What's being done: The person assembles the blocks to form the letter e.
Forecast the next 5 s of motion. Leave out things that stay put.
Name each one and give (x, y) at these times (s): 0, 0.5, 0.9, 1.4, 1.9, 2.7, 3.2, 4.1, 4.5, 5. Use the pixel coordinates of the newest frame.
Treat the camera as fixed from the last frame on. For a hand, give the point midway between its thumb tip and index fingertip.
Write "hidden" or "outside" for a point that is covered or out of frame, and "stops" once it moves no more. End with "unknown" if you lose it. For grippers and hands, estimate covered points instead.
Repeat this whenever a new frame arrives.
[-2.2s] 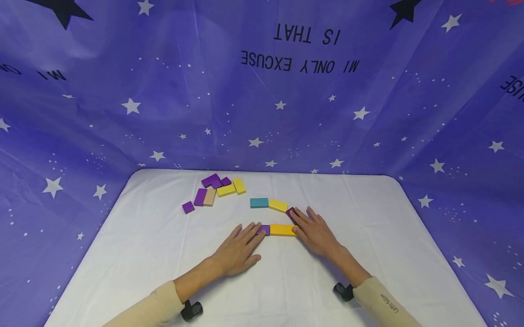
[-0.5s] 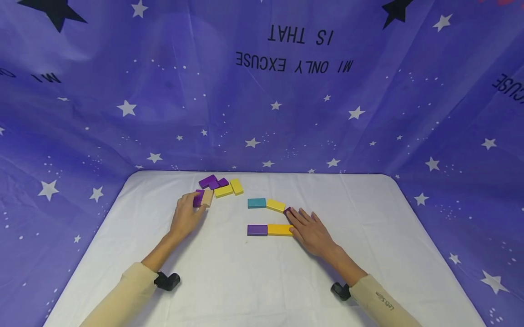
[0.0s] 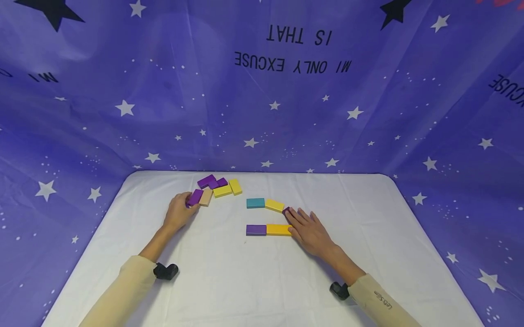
purple rectangular block: (195, 197) (192, 192) (216, 198) (231, 206) (236, 207) stops
tan wooden block: (206, 197) (206, 197) (206, 197) (206, 197) (206, 197) (206, 197) (206, 197) (206, 197) (211, 207) (228, 223)
left hand: (191, 199) (190, 196) (212, 201) (226, 208) (230, 208) (232, 208) (223, 201) (203, 200) (208, 209) (227, 226)

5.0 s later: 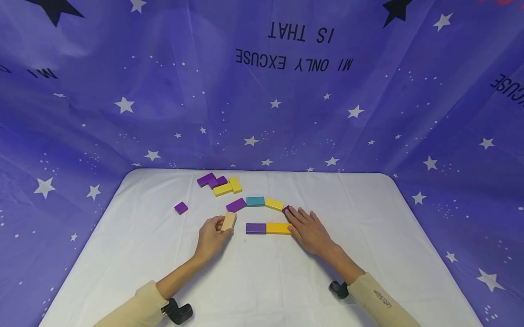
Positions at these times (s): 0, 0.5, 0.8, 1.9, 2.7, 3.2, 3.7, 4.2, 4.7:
small purple square block: (181, 208) (181, 208) (181, 208) (181, 208) (181, 208) (181, 207) (188, 207) (220, 211) (237, 222)
left hand: (226, 224) (230, 226) (230, 226) (229, 224) (179, 206) (178, 207) (187, 207) (218, 214) (236, 224)

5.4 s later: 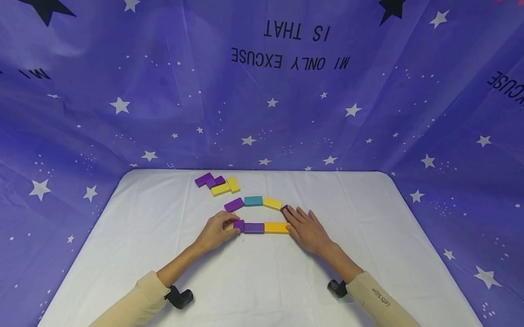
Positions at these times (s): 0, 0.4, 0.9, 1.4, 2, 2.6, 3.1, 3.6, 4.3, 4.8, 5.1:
left hand: (238, 226) (238, 227) (238, 227) (238, 228) (238, 229) (238, 229) (238, 222) (227, 194) (229, 185) stops

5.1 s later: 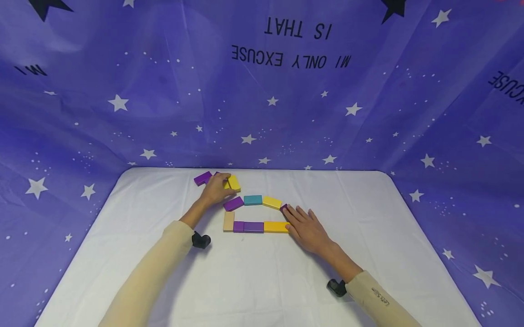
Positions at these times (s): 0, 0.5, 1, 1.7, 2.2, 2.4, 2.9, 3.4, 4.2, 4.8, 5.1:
yellow rectangular block: (233, 183) (231, 191) (231, 208) (232, 241) stops
left hand: (231, 184) (228, 192) (228, 211) (230, 244) (229, 246) (229, 246) (228, 246) (228, 246) (228, 246) (228, 243) (220, 225)

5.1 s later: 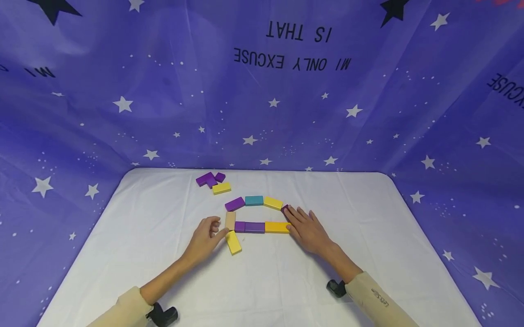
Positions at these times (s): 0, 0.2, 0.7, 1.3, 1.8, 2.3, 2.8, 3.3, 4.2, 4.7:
yellow rectangular block: (221, 188) (221, 188) (221, 188) (222, 187) (219, 188) (212, 198) (219, 220) (232, 249) (246, 263) (247, 262)
left hand: (222, 225) (213, 208) (219, 190) (219, 188) (214, 191) (209, 198) (216, 224) (230, 253) (244, 267) (245, 265)

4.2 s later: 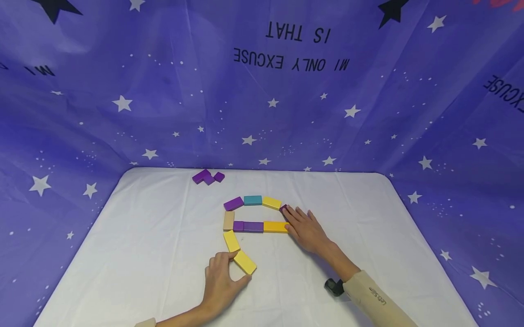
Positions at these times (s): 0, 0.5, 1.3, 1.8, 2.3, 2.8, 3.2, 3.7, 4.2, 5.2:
left hand: (242, 266) (244, 265) (243, 265) (242, 264) (241, 262) (236, 260) (211, 227) (196, 190) (194, 178) (191, 179)

